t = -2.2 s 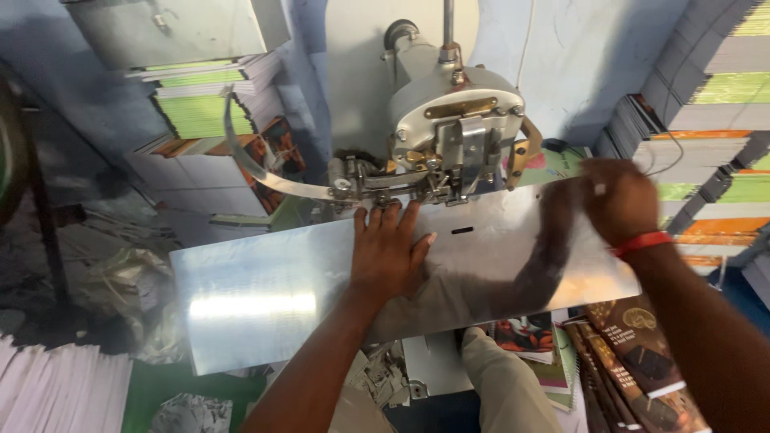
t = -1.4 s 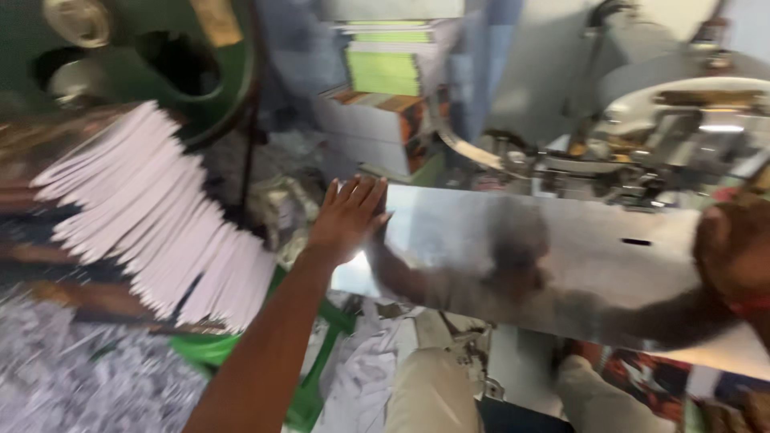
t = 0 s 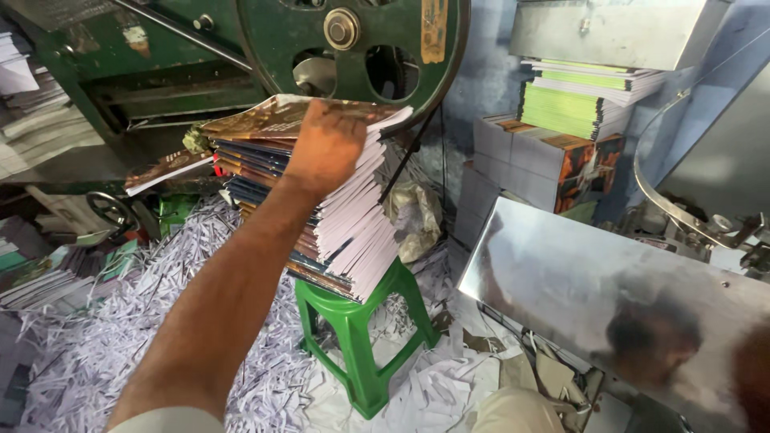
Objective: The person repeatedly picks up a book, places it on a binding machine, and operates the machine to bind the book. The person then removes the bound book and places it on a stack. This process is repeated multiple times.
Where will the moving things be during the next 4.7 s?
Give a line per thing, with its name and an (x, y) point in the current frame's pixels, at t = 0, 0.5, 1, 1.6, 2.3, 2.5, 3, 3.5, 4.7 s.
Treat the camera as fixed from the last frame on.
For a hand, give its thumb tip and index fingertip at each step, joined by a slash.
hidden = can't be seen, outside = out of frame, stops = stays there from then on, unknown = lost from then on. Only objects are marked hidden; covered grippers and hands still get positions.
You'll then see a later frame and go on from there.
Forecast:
brown glossy noteX notebook: (301, 118) (414, 124) (550, 214) (724, 285) (758, 344) outside (706, 313) (623, 241) (535, 269)
left hand: (353, 138)/(358, 127) (451, 181)/(449, 169) (574, 305)/(569, 289) (632, 235)/(658, 145) (655, 298)/(665, 280) (603, 252)/(610, 241) (572, 261)/(572, 265) (512, 234)/(513, 235) (460, 232)/(462, 231)
right hand: (652, 318)/(670, 300) (536, 162)/(476, 193) (585, 231)/(593, 202) outside outside outside outside outside (609, 273)/(602, 270)

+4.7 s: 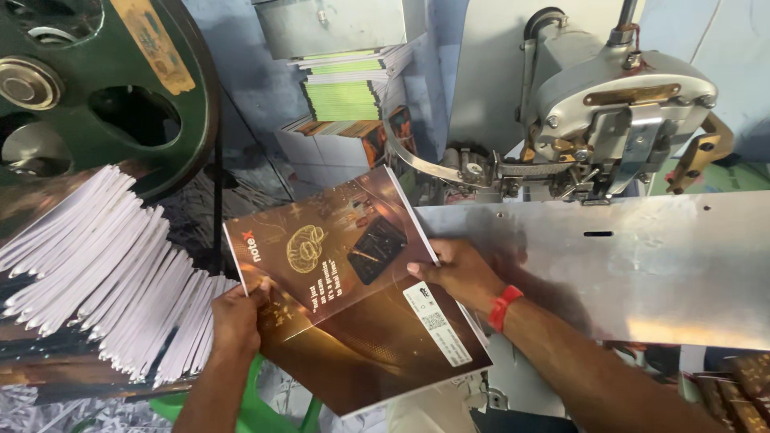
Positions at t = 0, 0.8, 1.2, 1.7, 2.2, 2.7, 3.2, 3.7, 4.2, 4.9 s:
brown glossy noteX notebook: (355, 289) (444, 230) (430, 228) (421, 236) (401, 250) (392, 251) (398, 250) (422, 256) (482, 256) (535, 251)
left hand: (268, 282)/(270, 280) (383, 156)/(377, 157) (381, 160)/(367, 163) (376, 173)/(362, 168) (318, 203)/(316, 192) (318, 206)/(309, 195) (322, 206)/(314, 194) (344, 204)/(336, 198) (397, 200)/(392, 195) (441, 194)/(437, 191)
right hand: (411, 269)/(407, 264) (523, 193)/(537, 197) (498, 191)/(500, 186) (418, 212)/(418, 173) (401, 227)/(403, 189) (389, 229)/(391, 193) (393, 228)/(393, 194) (417, 233)/(415, 194) (489, 234)/(498, 194) (634, 181)/(630, 172)

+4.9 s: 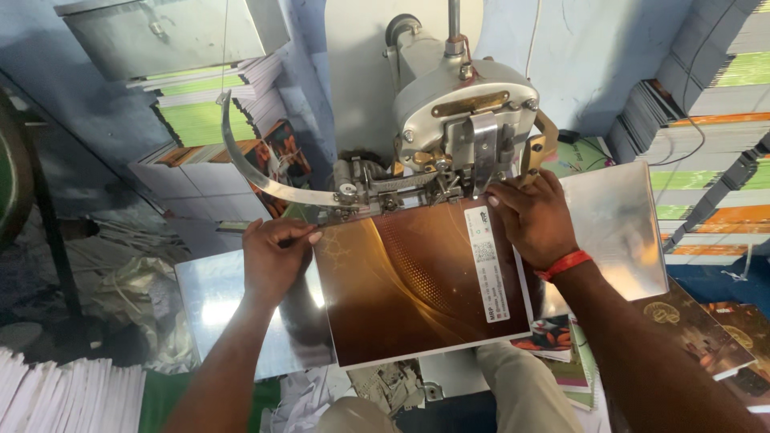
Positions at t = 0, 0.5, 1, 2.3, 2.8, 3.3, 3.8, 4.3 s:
brown glossy noteX notebook: (421, 280) (434, 282) (445, 296) (500, 280) (528, 274) (539, 271) (542, 271) outside
left hand: (317, 234)/(312, 231) (327, 235)/(321, 230) (335, 244)/(328, 240) (390, 249)/(382, 229) (425, 249)/(412, 222) (433, 245)/(419, 217) (436, 255)/(420, 217) (440, 252)/(425, 215)
right hand: (494, 198)/(491, 189) (507, 197)/(500, 186) (520, 211)/(514, 198) (579, 192)/(573, 188) (610, 185)/(604, 180) (619, 178)/(616, 179) (550, 232)/(550, 207) outside

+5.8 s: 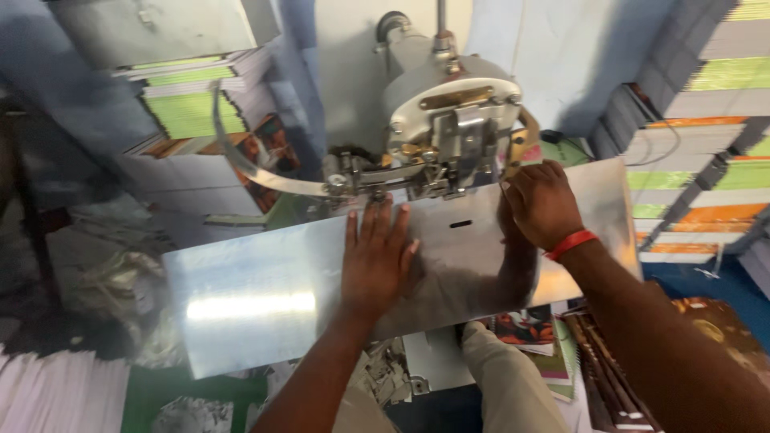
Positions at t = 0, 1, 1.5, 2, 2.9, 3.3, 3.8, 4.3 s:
brown glossy noteX notebook: hidden outside outside outside outside (152, 374) (224, 347) (98, 387)
left hand: (415, 244)/(403, 205) outside outside outside outside (122, 325)/(61, 284) (35, 420)/(48, 355) outside

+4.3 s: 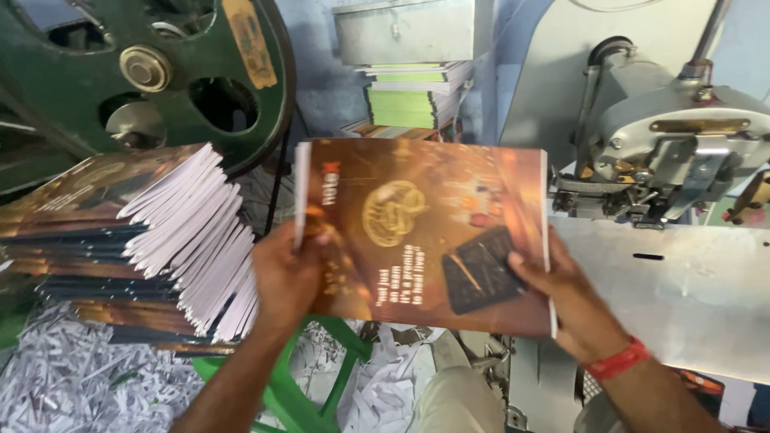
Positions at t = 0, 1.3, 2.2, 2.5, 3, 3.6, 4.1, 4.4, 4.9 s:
brown glossy noteX notebook: (423, 235) (453, 215) (427, 223) (417, 219) (422, 234) (430, 232) (433, 233) (431, 235) (430, 243)
left hand: (328, 230)/(325, 225) (411, 155)/(407, 155) (388, 150)/(375, 153) (352, 182)/(351, 181) (360, 196)/(356, 193) (365, 196)/(361, 193) (361, 257)/(357, 254) (356, 265)/(350, 261) (404, 202)/(403, 196)
right hand: (514, 256)/(498, 228) (526, 203)/(530, 208) (422, 205)/(425, 168) (417, 207)/(417, 171) (415, 217)/(415, 180) (416, 215)/(418, 178) (422, 215)/(425, 178) (422, 217)/(425, 179) (422, 227)/(429, 189)

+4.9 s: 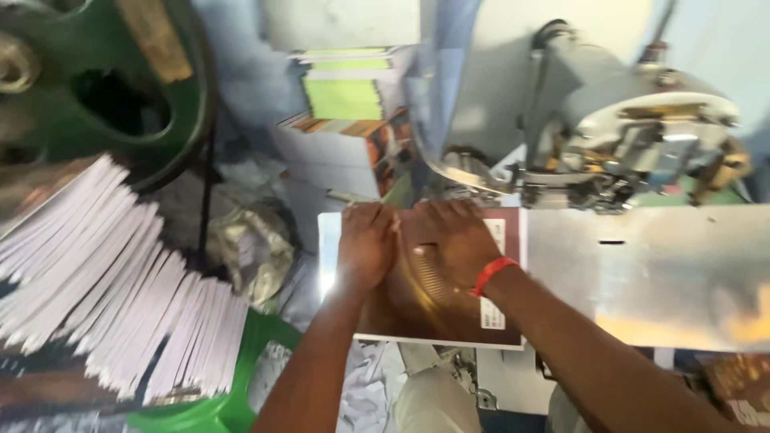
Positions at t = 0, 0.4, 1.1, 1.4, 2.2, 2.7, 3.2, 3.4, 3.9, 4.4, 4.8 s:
brown glossy noteX notebook: (439, 277) (459, 277) (587, 274) (633, 276) (652, 283) (688, 281) (705, 277) (705, 279) (746, 287) outside outside
left hand: (396, 225)/(394, 217) (420, 224)/(415, 213) (543, 222)/(538, 203) (587, 221)/(581, 199) (606, 226)/(600, 203) (578, 212)/(571, 206) (590, 213)/(586, 202) (589, 213)/(587, 203) (626, 221)/(615, 207) (649, 219)/(639, 203) (649, 221)/(639, 202)
right hand: (420, 252)/(424, 205) (447, 258)/(454, 209) (690, 231)/(711, 199) (712, 219)/(713, 200) (735, 223)/(732, 202) outside outside outside outside (757, 224)/(748, 197) (754, 229)/(746, 202)

